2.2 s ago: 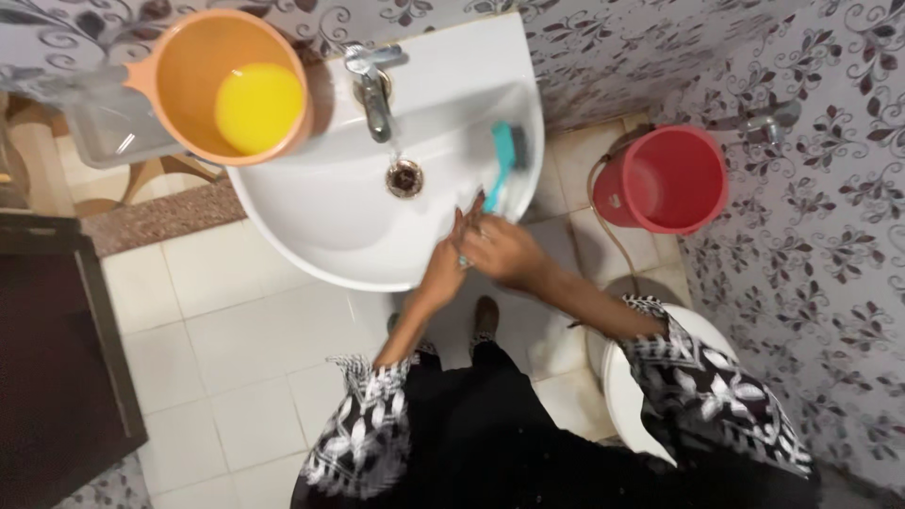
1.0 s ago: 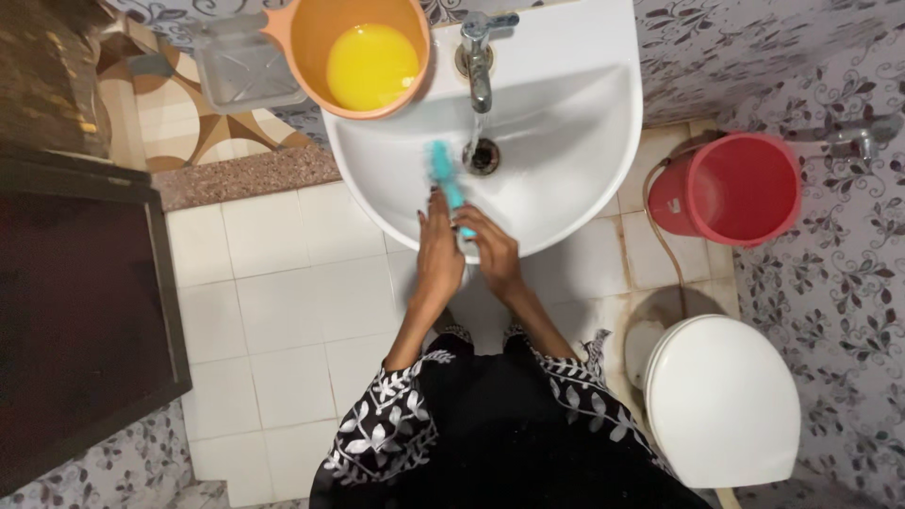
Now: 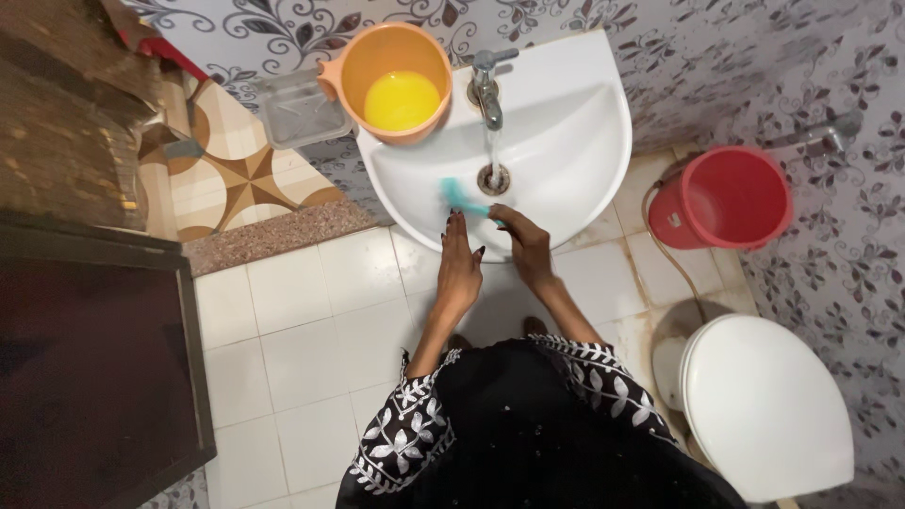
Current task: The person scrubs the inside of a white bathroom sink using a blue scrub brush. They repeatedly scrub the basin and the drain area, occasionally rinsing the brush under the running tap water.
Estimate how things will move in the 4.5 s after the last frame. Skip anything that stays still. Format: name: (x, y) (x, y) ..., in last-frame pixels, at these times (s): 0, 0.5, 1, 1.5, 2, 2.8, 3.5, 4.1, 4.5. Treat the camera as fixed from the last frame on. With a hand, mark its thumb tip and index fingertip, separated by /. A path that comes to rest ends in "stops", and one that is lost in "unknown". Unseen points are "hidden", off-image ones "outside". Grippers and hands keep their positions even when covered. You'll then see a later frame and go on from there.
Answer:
blue scrub brush: (465, 202) (502, 184) (512, 199) (509, 189) (502, 174) (507, 186) (502, 174) (488, 174) (499, 168)
left hand: (479, 253)/(459, 214) (529, 222)/(517, 202) (522, 214)/(515, 213) (517, 201)/(513, 208) (521, 187)/(515, 197) (512, 197)/(512, 206) (490, 219)/(481, 203) (488, 231)/(491, 212) (490, 231)/(493, 218)
right hand: (509, 225)/(494, 211) (519, 228)/(508, 212) (523, 238)/(515, 229) (515, 234)/(514, 220) (523, 216)/(516, 202) (525, 231)/(521, 227) (522, 187)/(515, 178) (521, 191)/(513, 181) (516, 197)/(506, 183)

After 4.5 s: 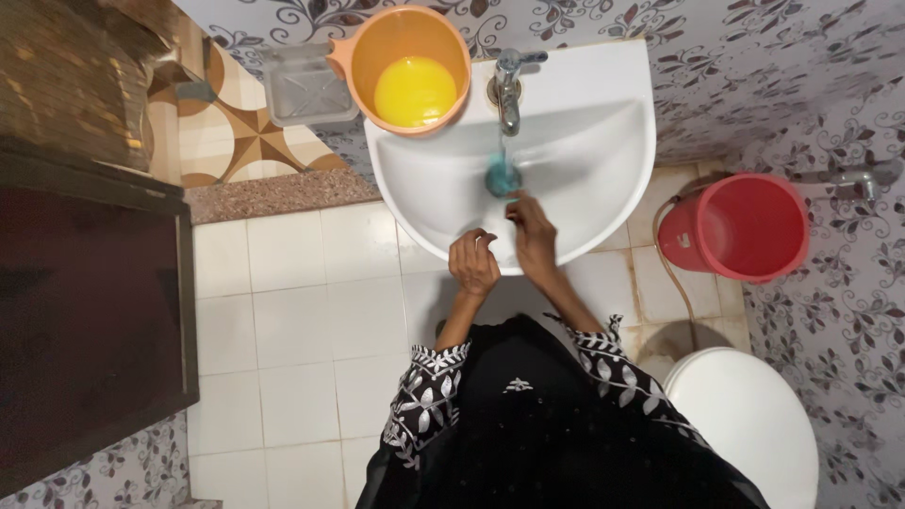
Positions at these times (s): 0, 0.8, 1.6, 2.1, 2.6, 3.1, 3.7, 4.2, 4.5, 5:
blue scrub brush: (505, 184) (547, 169) (522, 181) (532, 184) (526, 191) (512, 198) (523, 194) (538, 230) (536, 211) (507, 217)
chrome sink tap lever: (522, 58) (522, 58) (522, 58) (525, 59) (535, 79) stops
left hand: (486, 246)/(491, 234) (483, 249)/(490, 235) (508, 195)/(513, 172) (546, 111)/(545, 76) (530, 145)/(533, 109) (541, 244)/(537, 221) (536, 218)/(527, 217) (536, 252)/(531, 252) (562, 246)/(561, 233) (558, 221)/(553, 217)
right hand: (518, 218)/(510, 201) (529, 216)/(521, 205) (522, 223)/(520, 208) (538, 239)/(534, 217) (534, 230)/(531, 210) (525, 237)/(521, 234) (521, 226)/(526, 226) (523, 256)/(526, 254) (536, 248)/(533, 241) (541, 235)/(534, 225)

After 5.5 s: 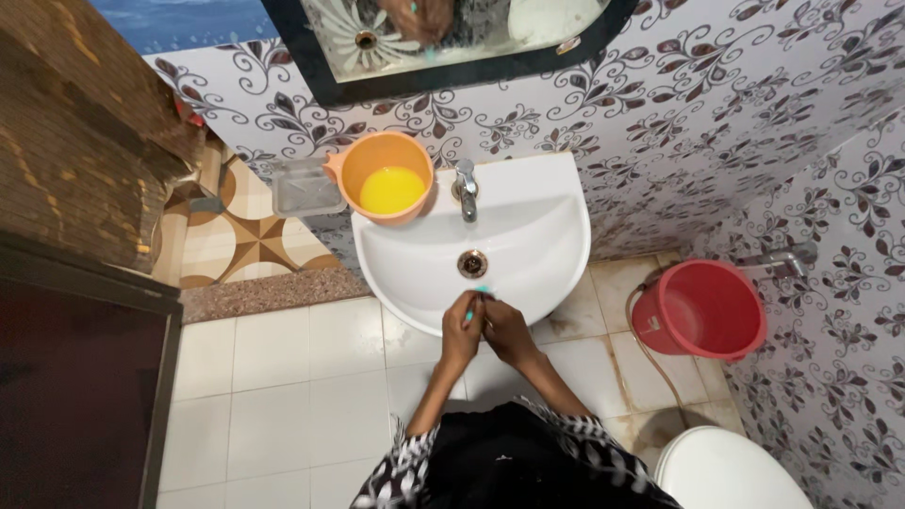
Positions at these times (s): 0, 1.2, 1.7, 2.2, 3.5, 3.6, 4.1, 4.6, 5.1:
blue scrub brush: (481, 293) (480, 281) (496, 291) (517, 301) (548, 275) (544, 276) (453, 304) (411, 267) (394, 270)
left hand: (480, 302)/(486, 299) (493, 298)/(491, 290) (471, 292)/(478, 293) (461, 312)/(476, 312) (542, 287)/(546, 285) (547, 282)/(548, 281) (532, 300)/(520, 309) (478, 278)/(472, 284) (452, 288)/(443, 299)
right hand: (477, 319)/(475, 316) (488, 322)/(487, 305) (475, 315)/(472, 306) (468, 333)/(468, 319) (541, 310)/(539, 296) (544, 305)/(541, 291) (505, 322)/(516, 305) (458, 302)/(469, 285) (442, 305)/(455, 287)

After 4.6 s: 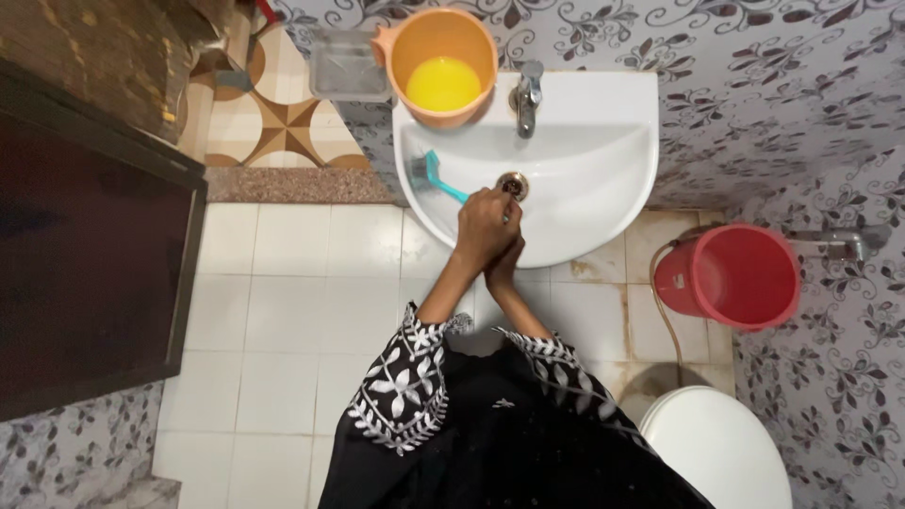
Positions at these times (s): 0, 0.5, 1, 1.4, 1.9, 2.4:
blue scrub brush: (443, 185) (424, 185) (420, 206) (427, 210) (439, 223) (465, 239)
left hand: (515, 207)/(507, 214) (486, 214)/(474, 224) (474, 226)/(467, 228) (488, 222)/(481, 231) (481, 242)/(477, 247) (526, 248)/(518, 253)
right hand: (485, 232)/(500, 215) (469, 231)/(485, 215) (466, 239)/(474, 217) (477, 236)/(484, 216) (474, 252)/(474, 236) (512, 261)/(513, 243)

